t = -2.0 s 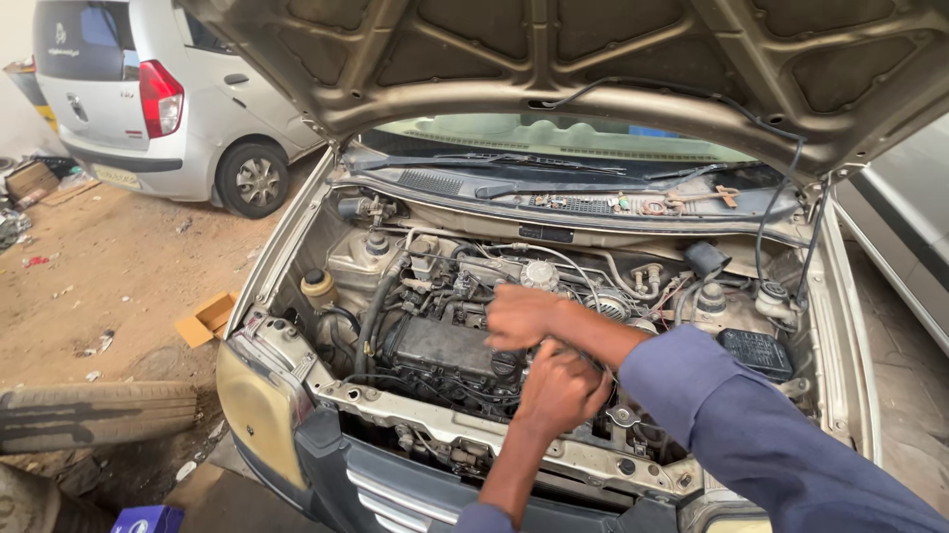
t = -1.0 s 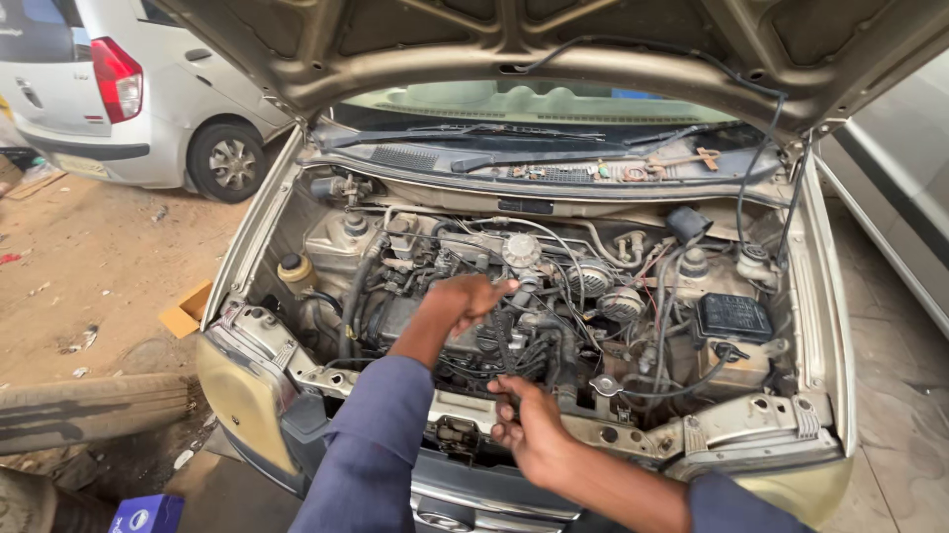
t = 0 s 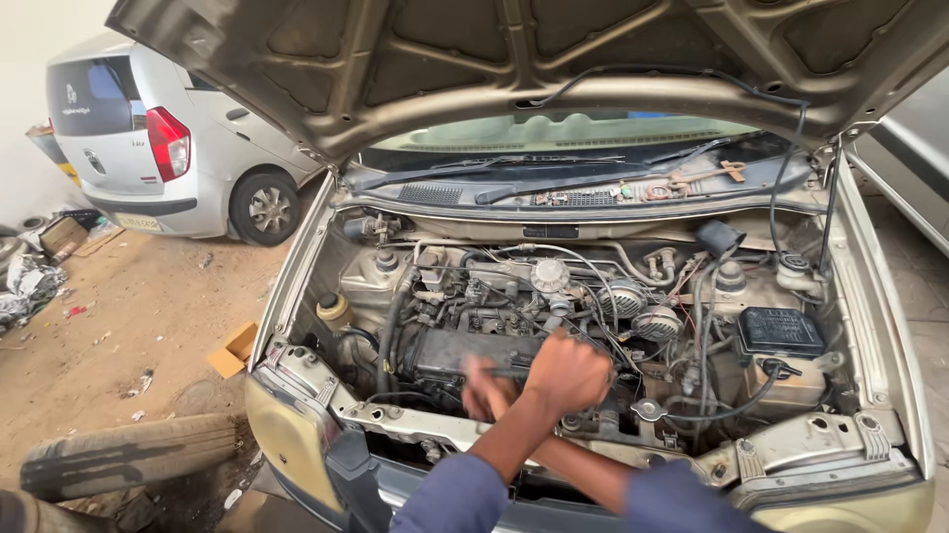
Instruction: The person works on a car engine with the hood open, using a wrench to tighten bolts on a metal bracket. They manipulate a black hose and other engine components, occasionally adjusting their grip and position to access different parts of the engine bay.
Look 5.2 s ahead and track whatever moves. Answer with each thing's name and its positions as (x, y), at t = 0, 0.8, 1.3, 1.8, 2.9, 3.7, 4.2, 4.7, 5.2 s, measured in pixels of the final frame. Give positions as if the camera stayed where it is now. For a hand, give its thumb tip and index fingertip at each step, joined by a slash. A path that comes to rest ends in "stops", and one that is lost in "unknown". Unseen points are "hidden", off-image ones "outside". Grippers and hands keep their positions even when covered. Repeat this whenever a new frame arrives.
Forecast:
black T-handle socket wrench: (513, 372) (552, 364) (553, 343) (558, 359) (523, 380) (556, 342) (553, 356) (537, 379) (524, 351)
left hand: (597, 370)/(585, 378) (642, 388)/(631, 375) (562, 388)/(564, 384) (517, 322)/(531, 343) (612, 355)/(600, 365) (601, 370)/(596, 355) (502, 337)/(507, 345) (535, 311)/(536, 338) (615, 343)/(594, 356)
right hand: (467, 366)/(452, 375) (488, 375)/(514, 358) (543, 312)/(584, 323) (592, 393)/(628, 431) (480, 444)/(494, 447) (501, 332)/(516, 327) (593, 374)/(627, 398) (518, 419)/(527, 446) (472, 315)/(442, 343)

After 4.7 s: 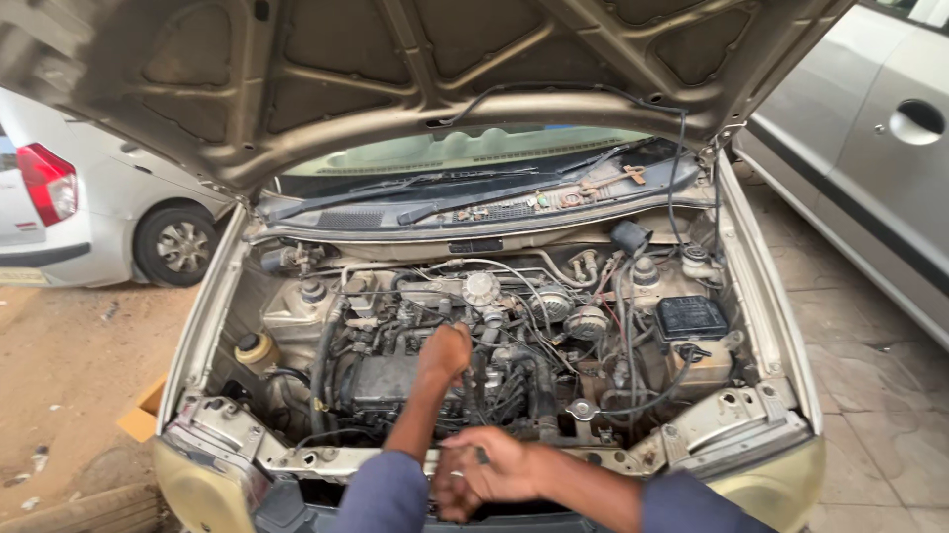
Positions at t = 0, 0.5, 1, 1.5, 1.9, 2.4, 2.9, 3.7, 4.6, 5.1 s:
black T-handle socket wrench: (469, 397) (451, 371) (468, 366) (485, 362) (489, 361) (484, 397) (480, 409) hidden (482, 384) (486, 380)
left hand: (462, 327)/(466, 354) (539, 351)/(521, 365) (551, 374)/(540, 361) (541, 403)/(529, 393) (511, 416)/(516, 398) (431, 352)/(457, 333) (486, 337)/(496, 355) (582, 400)/(566, 388) (552, 431)/(549, 420) (431, 383)/(440, 355)
right hand: (450, 442)/(462, 468) (395, 341)/(366, 374) (440, 486)/(436, 490) (425, 382)/(435, 373) (464, 339)/(480, 343) (512, 423)/(544, 439) (458, 453)/(436, 477) (437, 530)/(430, 520) (435, 366)/(460, 356) (513, 351)/(547, 377)

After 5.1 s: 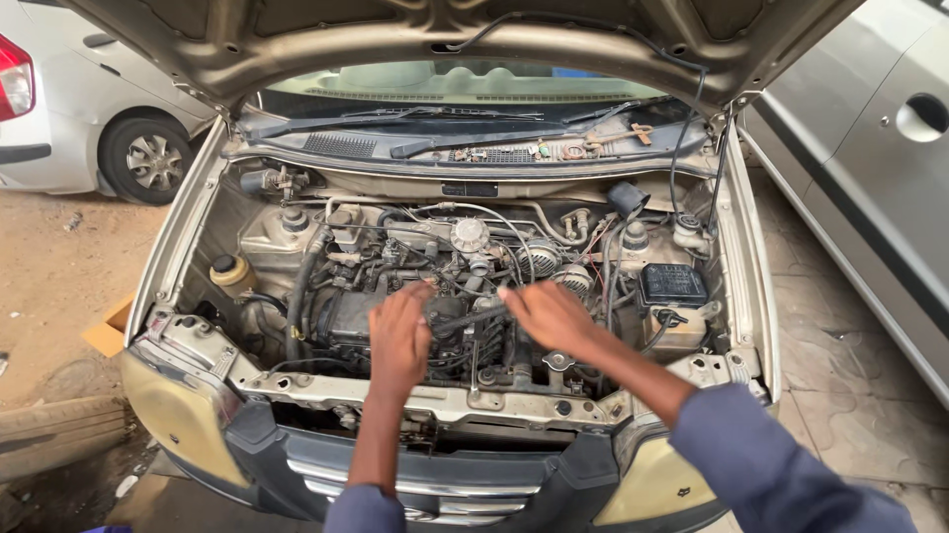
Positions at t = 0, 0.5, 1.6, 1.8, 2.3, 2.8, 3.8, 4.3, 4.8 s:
black T-handle socket wrench: (469, 318) (454, 340) hidden hidden (460, 300) (479, 342) (423, 368) (444, 331) (464, 296)
left hand: (414, 315)/(425, 288) (421, 274)/(450, 311) (562, 336)/(553, 308) (549, 333)/(538, 306) (469, 343)/(480, 320) (446, 286)/(467, 300) (533, 310)/(505, 322) (539, 317)/(522, 297) (489, 343)/(488, 331)
right hand: (498, 294)/(529, 323) (455, 370)/(459, 396) (399, 362)/(407, 350) (408, 341)/(426, 327) (465, 271)/(494, 288) (489, 401)/(520, 421) (377, 409)/(389, 427) (399, 361)/(408, 341) (446, 274)/(470, 283)

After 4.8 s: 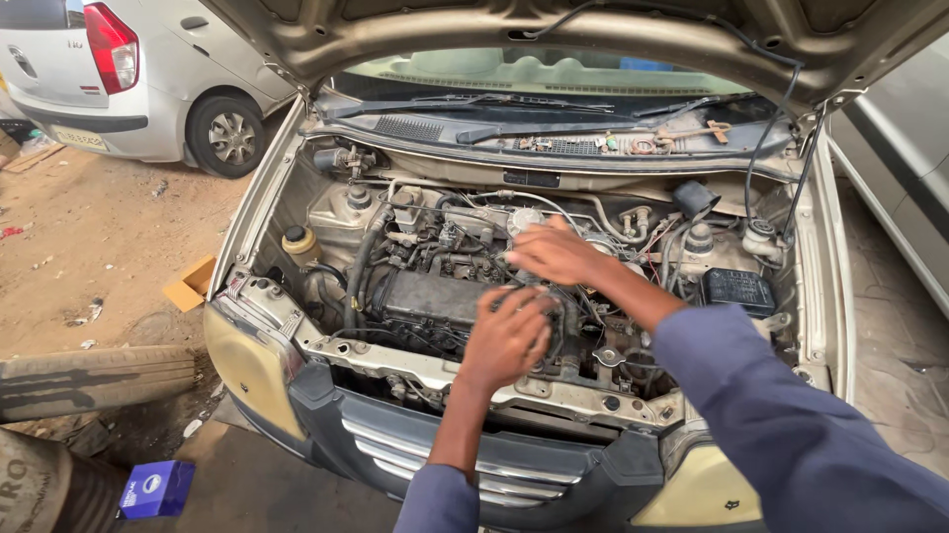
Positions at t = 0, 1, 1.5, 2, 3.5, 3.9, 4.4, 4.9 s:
black T-handle socket wrench: (525, 281) (520, 331) (481, 314) hidden (512, 319) (498, 313) hidden hidden
left hand: (549, 329)/(548, 317) (548, 274)/(517, 309) (603, 313)/(553, 318) (611, 317)/(596, 303) (498, 253)/(517, 290) (626, 313)/(567, 331) (594, 307)/(566, 322) (590, 313)/(577, 317)
right hand: (508, 258)/(529, 270) (495, 362)/(495, 389) (419, 284)/(406, 300) (456, 351)/(476, 335) (508, 364)/(543, 396) (437, 270)/(429, 301) (544, 488)/(535, 489) (451, 315)/(462, 303)

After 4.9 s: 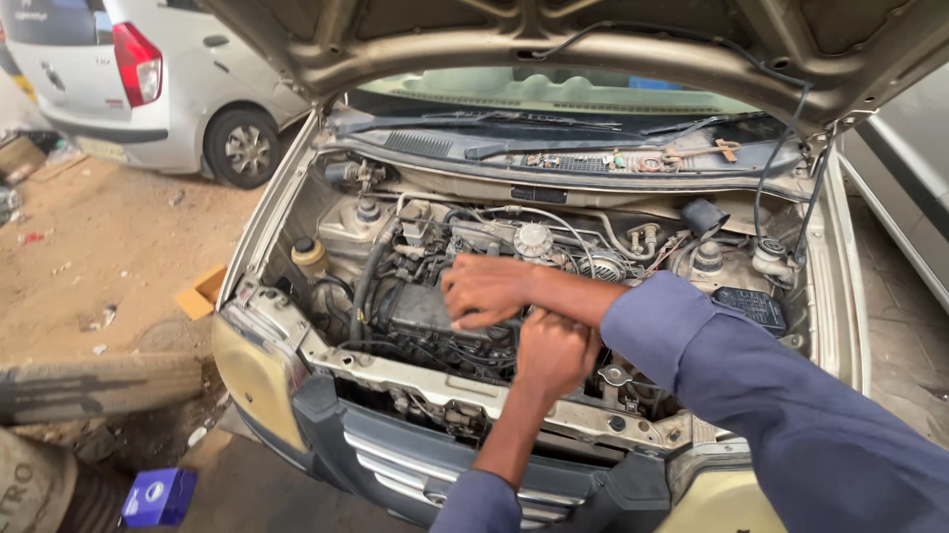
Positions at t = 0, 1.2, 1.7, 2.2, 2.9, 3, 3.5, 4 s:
black T-handle socket wrench: hidden (523, 351) (501, 325) (513, 322) (529, 317) (533, 319) (561, 317) (524, 343)
left hand: (597, 331)/(583, 335) (539, 277)/(559, 271) (629, 355)/(644, 333) (651, 368)/(655, 342) (596, 380)/(608, 368) (597, 380)/(611, 366) (556, 343)/(569, 315) (504, 285)/(502, 260)
right hand: (457, 330)/(468, 318) (497, 399)/(524, 425) (442, 291)/(426, 321) (509, 376)/(507, 373) (493, 291)/(513, 289) (499, 288)/(520, 289) (576, 287)/(603, 309) (565, 362)/(604, 406)

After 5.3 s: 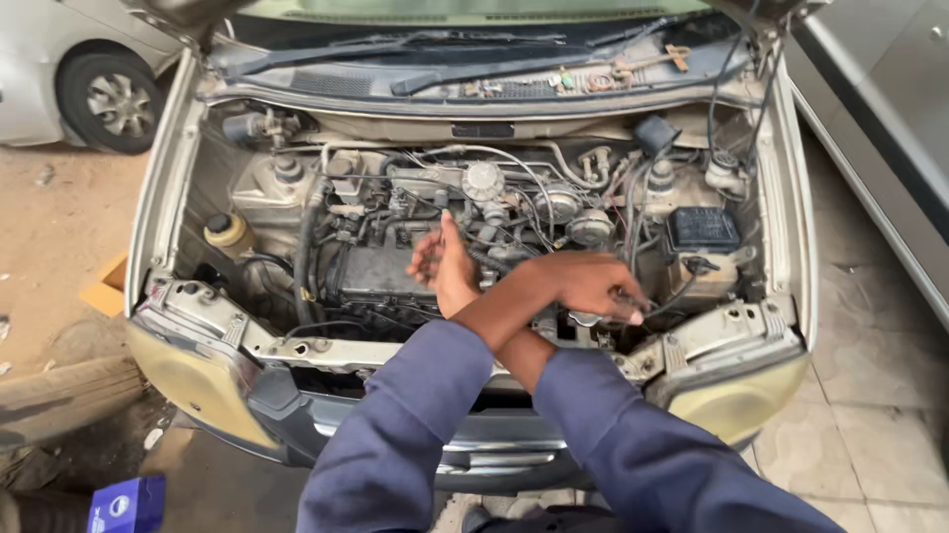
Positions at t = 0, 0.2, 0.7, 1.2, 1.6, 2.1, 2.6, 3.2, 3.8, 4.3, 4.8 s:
black T-handle socket wrench: (512, 271) (490, 260) (492, 265) (494, 270) (504, 269) (490, 252) (515, 295) (489, 305) (487, 274) (490, 270) (493, 266)
left hand: (638, 315)/(639, 299) (620, 280)/(611, 268) (626, 296)/(617, 277) (577, 298)/(572, 289) (535, 318)/(538, 301) (487, 283)/(487, 258) (466, 237)/(494, 200) (554, 249)/(590, 241) (597, 287)/(594, 274) (611, 290)/(614, 261) (576, 284)/(575, 275)
right hand: (448, 211)/(424, 243) (420, 327)/(418, 328) (442, 296)/(439, 290) (440, 252)/(450, 256) (471, 230)/(484, 237) (489, 226)/(507, 240) (531, 331)/(551, 341) (436, 326)/(421, 340) (431, 360)/(436, 372) (453, 316)/(437, 303) (434, 274)/(453, 258)

